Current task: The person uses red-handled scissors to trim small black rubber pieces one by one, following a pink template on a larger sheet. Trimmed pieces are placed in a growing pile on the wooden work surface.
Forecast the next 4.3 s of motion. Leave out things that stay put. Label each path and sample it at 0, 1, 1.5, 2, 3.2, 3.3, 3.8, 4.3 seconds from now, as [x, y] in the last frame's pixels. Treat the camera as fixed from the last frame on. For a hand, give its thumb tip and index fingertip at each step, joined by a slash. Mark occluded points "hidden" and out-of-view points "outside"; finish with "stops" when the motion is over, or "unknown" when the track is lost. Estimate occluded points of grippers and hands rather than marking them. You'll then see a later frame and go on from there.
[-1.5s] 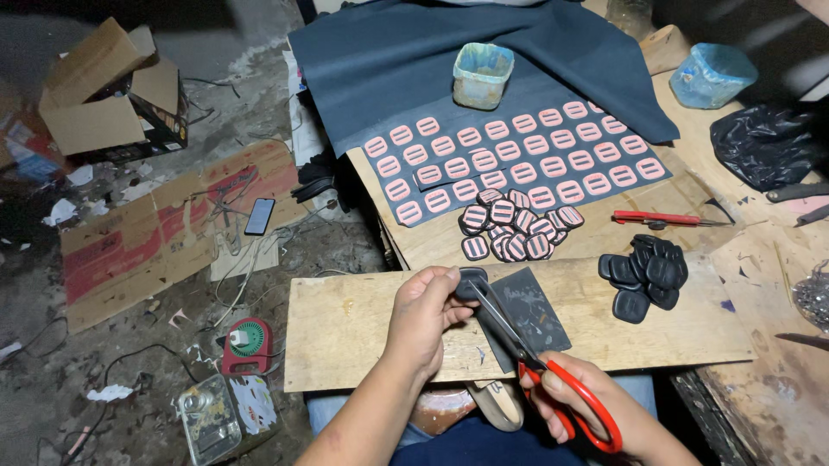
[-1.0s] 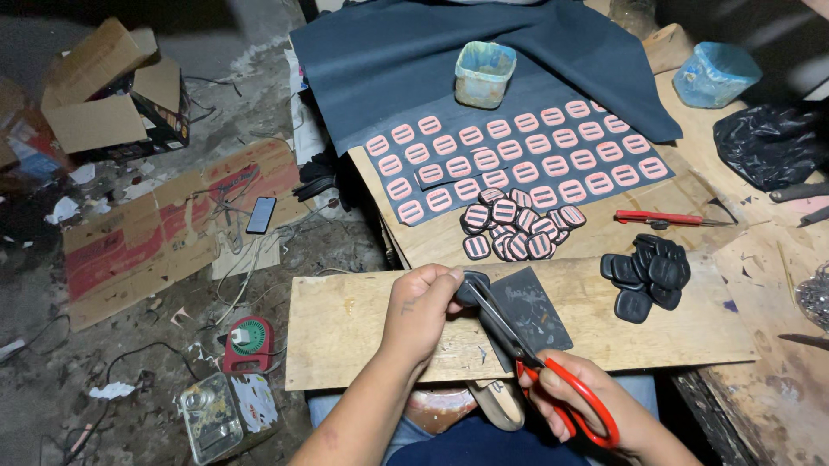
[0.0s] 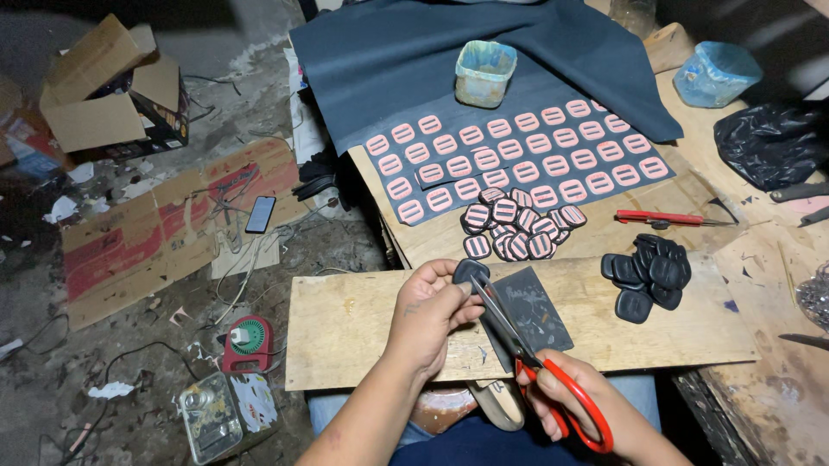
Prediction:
left hand: [465, 284]/[463, 274] [459, 278]/[469, 289] [459, 278]/[464, 285] [461, 280]/[467, 287] [451, 272]/[461, 276] [450, 271]/[462, 275] [453, 270]/[466, 283] [456, 271]/[464, 284]
right hand: [540, 371]/[524, 386] [536, 377]/[541, 393] [537, 374]/[525, 387] [533, 372]/[526, 385] [538, 375]/[521, 390] [544, 373]/[522, 391] [530, 377]/[534, 391] [529, 383]/[543, 368]

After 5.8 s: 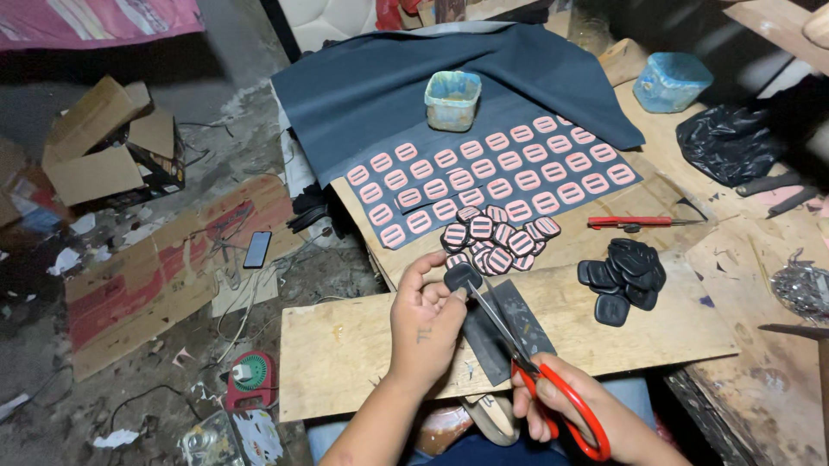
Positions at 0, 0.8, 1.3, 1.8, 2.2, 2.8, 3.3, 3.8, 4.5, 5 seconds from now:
small black rubber piece: [462, 278] [457, 300] [457, 303] [458, 300] [451, 294] [455, 302] [455, 303] [456, 299] [454, 293] [454, 300]
left hand: [463, 296]/[447, 259] [442, 289]/[454, 296] [443, 290]/[454, 300] [447, 295]/[440, 287] [446, 295]/[445, 283] [447, 298]/[444, 296] [446, 300]/[443, 296] [447, 302]/[450, 286] [434, 287]/[446, 293] [437, 286]/[450, 300]
right hand: [540, 383]/[520, 388] [536, 379]/[517, 397] [526, 388]/[531, 398] [531, 384]/[523, 396] [521, 390]/[530, 400] [511, 403]/[529, 385] [521, 399]/[526, 387] [522, 387]/[513, 397] [532, 385]/[516, 395] [526, 391]/[529, 401]

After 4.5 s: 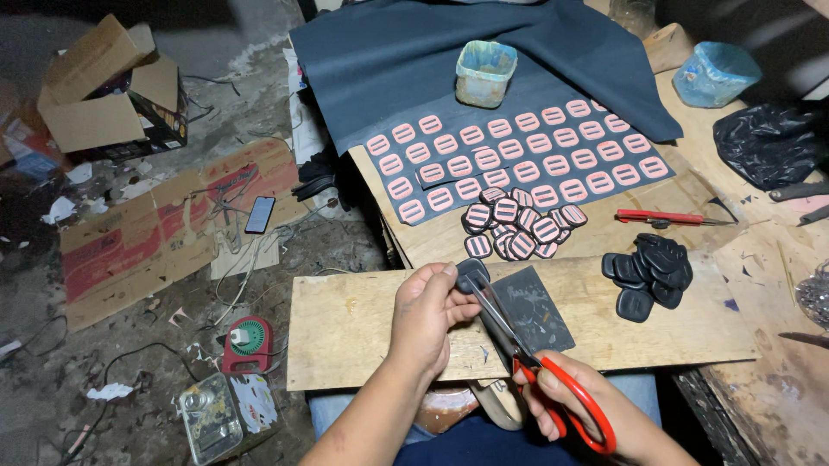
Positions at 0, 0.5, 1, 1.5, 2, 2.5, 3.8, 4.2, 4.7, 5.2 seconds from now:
left hand: [450, 268]/[461, 274] [453, 267]/[465, 282] [453, 274]/[462, 288] [466, 281]/[468, 270] [454, 272]/[467, 281] [456, 272]/[469, 283] [450, 269]/[458, 278] [453, 270]/[468, 283] [452, 267]/[464, 280] [467, 285]/[466, 270]
right hand: [541, 373]/[522, 381] [533, 378]/[534, 388] [532, 385]/[539, 392] [545, 377]/[530, 383] [543, 372]/[529, 391] [534, 384]/[540, 389] [538, 375]/[523, 390] [533, 378]/[526, 389] [534, 381]/[539, 395] [538, 391]/[550, 372]

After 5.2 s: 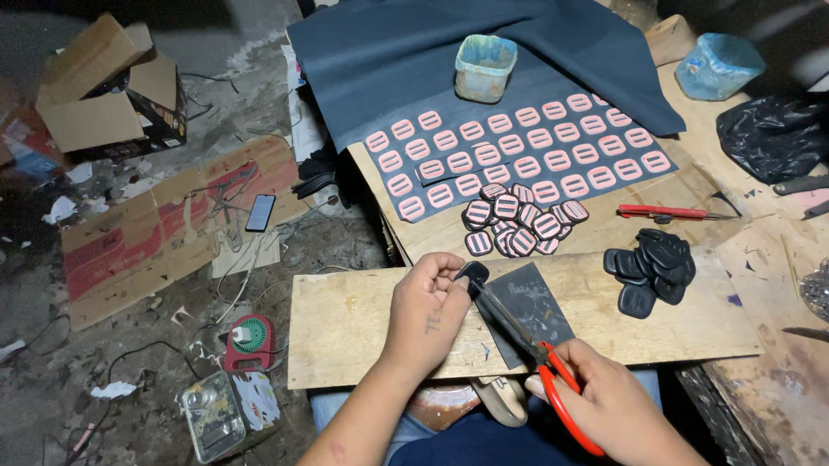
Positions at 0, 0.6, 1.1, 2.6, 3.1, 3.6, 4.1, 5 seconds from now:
red-handled scissors: [541, 352] [535, 352] [537, 350] [541, 350] [633, 289] [649, 285] [611, 313] [538, 367]
small black rubber piece: [471, 277] [474, 287] [474, 288] [460, 272] [557, 312] [620, 293] stops
small black rubber piece: [522, 241] [522, 241] [522, 241] [522, 241] [522, 241] [520, 239] [517, 238] [475, 281]
left hand: [467, 282]/[466, 267] [464, 284]/[462, 282] [464, 284]/[462, 280] [453, 272]/[451, 267] [541, 306]/[546, 301] [535, 265]/[546, 248] [515, 245]/[503, 241] [466, 275]/[460, 272]
right hand: [539, 388]/[551, 368] [532, 384]/[547, 363] [535, 381]/[552, 358] [534, 387]/[556, 357] [608, 318]/[626, 298] [639, 316]/[670, 298] [589, 340]/[598, 321] [547, 386]/[527, 384]

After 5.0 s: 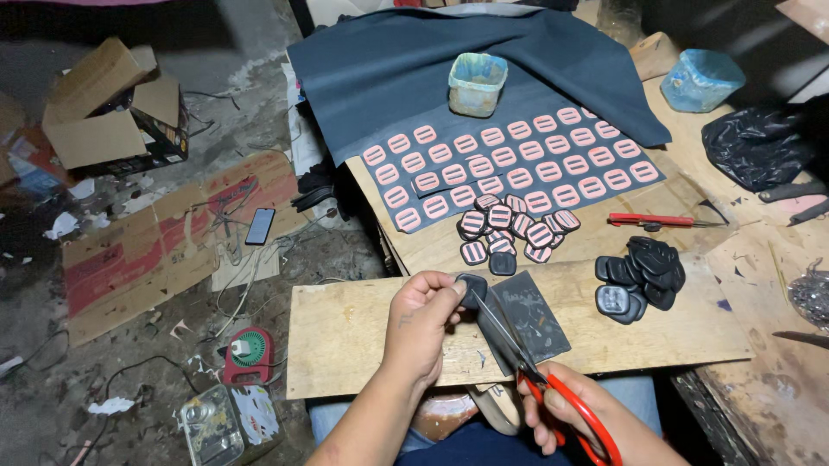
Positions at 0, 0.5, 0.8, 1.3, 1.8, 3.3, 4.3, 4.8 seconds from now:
red-handled scissors: [535, 375] [537, 374] [537, 373] [531, 373] [522, 370] stops
right hand: [544, 393]/[524, 393] [540, 387]/[530, 394] [541, 386]/[530, 390] [542, 382]/[522, 399] [528, 382]/[520, 395] [516, 385]/[518, 398] [516, 388]/[514, 397] [523, 385]/[513, 396]

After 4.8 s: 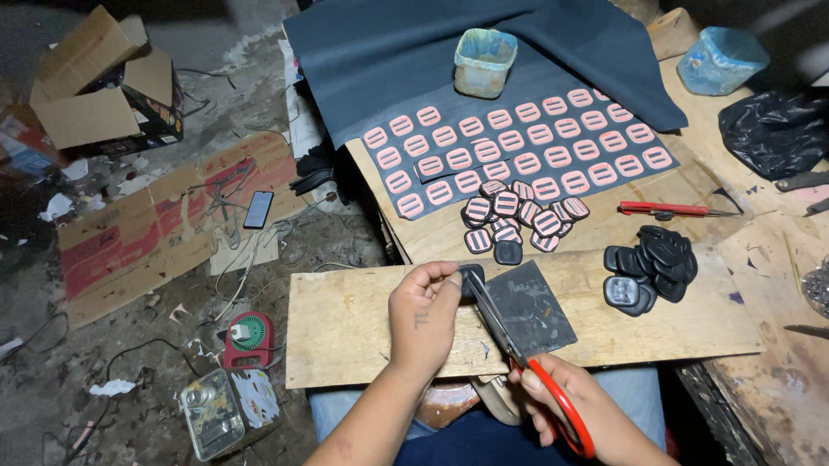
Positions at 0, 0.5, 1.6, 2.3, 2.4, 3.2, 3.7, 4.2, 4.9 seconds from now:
left hand: [457, 277]/[459, 269] [453, 277]/[460, 268] [456, 280]/[457, 265] [456, 279]/[460, 261] [450, 270]/[460, 262] [441, 271]/[432, 263] [445, 266]/[444, 257] [447, 271]/[445, 262] [458, 282]/[463, 274]
right hand: [525, 375]/[515, 385] [525, 381]/[525, 392] [524, 380]/[527, 381] [525, 386]/[528, 394] [526, 387]/[525, 392] [544, 368]/[512, 384] [530, 378]/[531, 388] [529, 384]/[534, 393] [544, 377]/[523, 383]

